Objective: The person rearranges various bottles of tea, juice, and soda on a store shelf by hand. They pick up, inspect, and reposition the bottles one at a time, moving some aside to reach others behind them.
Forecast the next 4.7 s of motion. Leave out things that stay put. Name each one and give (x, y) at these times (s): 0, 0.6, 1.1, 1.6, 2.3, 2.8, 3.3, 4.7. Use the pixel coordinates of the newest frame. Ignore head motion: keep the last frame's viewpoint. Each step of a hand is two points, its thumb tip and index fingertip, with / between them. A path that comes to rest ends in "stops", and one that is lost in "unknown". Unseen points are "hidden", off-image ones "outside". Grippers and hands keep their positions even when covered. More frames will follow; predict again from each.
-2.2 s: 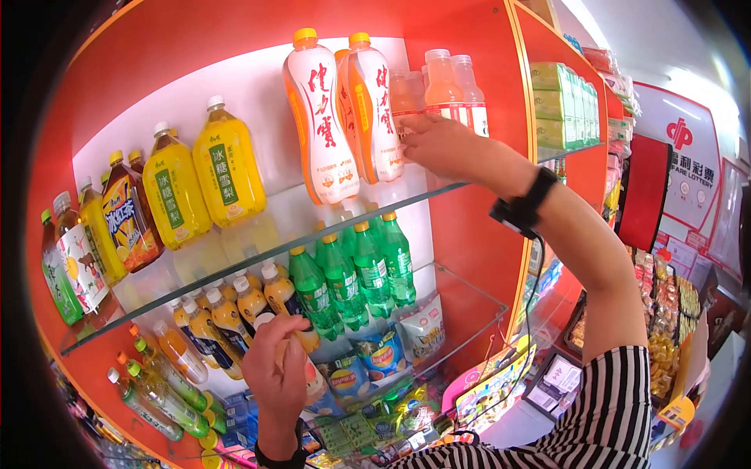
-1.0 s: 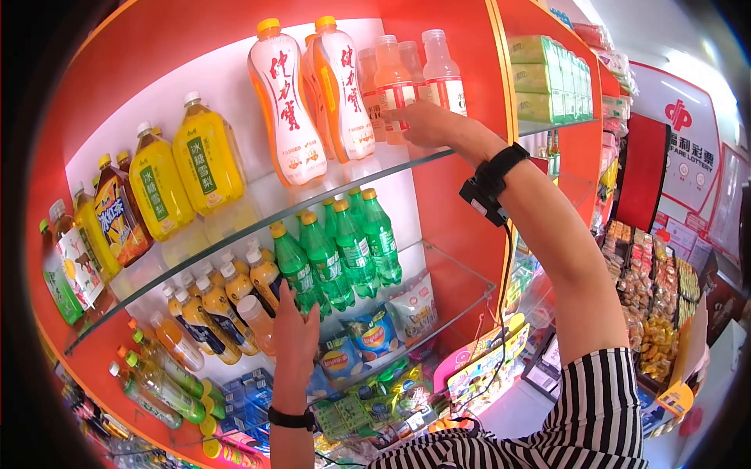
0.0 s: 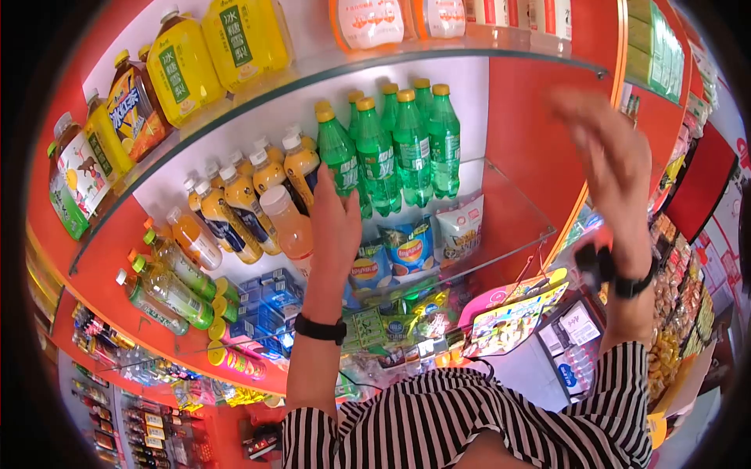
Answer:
pink C100 drink bottle: (291, 227) (308, 249) (519, 79) outside outside (524, 0) stops
pale white C100 drink bottle: (549, 18) (549, 18) (549, 18) (549, 18) (549, 18) (554, 8) (544, 10) (554, 2)
left hand: (357, 194)/(332, 164) (295, 211)/(285, 184) unknown
right hand: (567, 142)/(551, 112) (471, 255)/(459, 246) (492, 233)/(538, 125) (547, 179)/(577, 132) (528, 180)/(542, 142) (546, 182)/(558, 149) (551, 228)/(556, 207) (519, 258)/(520, 237)

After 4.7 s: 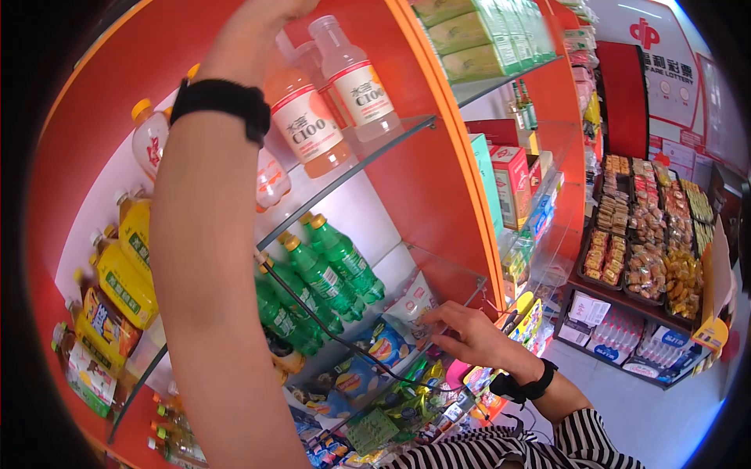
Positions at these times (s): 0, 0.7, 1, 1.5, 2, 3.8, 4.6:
white and orange Jianlibao bottle: (153, 143) (153, 143) (185, 176) (198, 166) (206, 159) (210, 147) (210, 147)
white and orange Jianlibao bottle: (265, 176) (265, 176) (239, 133) (254, 118) (252, 119) hidden (110, 245)
yellow pear juice bottle: (138, 232) (138, 232) (138, 232) (138, 232) (138, 232) hidden (140, 261)
left hand: outside (160, 258)/(143, 213) (202, 230)/(186, 210) (222, 216)/(212, 206) (226, 211)/(221, 205) unknown
right hand: (434, 341)/(427, 323) (343, 298)/(332, 291) (236, 200)/(232, 151) (237, 190)/(264, 131) (241, 190)/(270, 132) unknown

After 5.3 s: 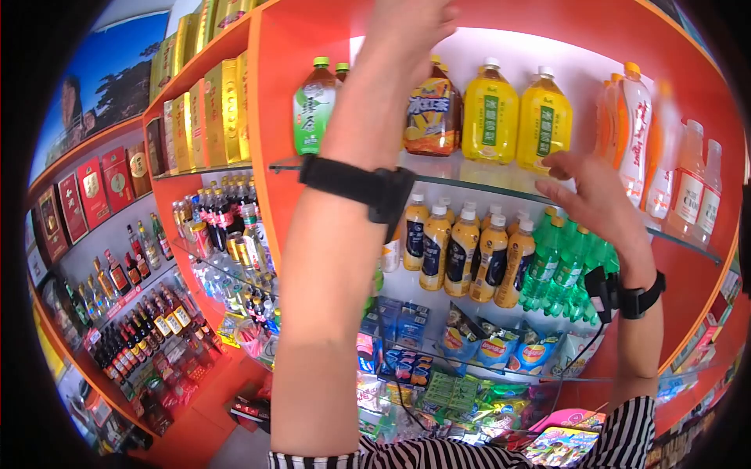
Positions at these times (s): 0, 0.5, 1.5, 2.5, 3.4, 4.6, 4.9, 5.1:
yellow pear juice bottle: (544, 124) (544, 124) (544, 124) (541, 121) (537, 124) (512, 116) stops
left hand: outside (359, 8)/(349, 5) (322, 92)/(321, 70) (465, 154)/(469, 126) (464, 169)/(466, 151) stops
right hand: (545, 187)/(555, 170) (528, 107)/(532, 94) (542, 177)/(546, 160) (536, 69)/(536, 56) (539, 75)/(544, 73) (531, 80)/(530, 78) stops

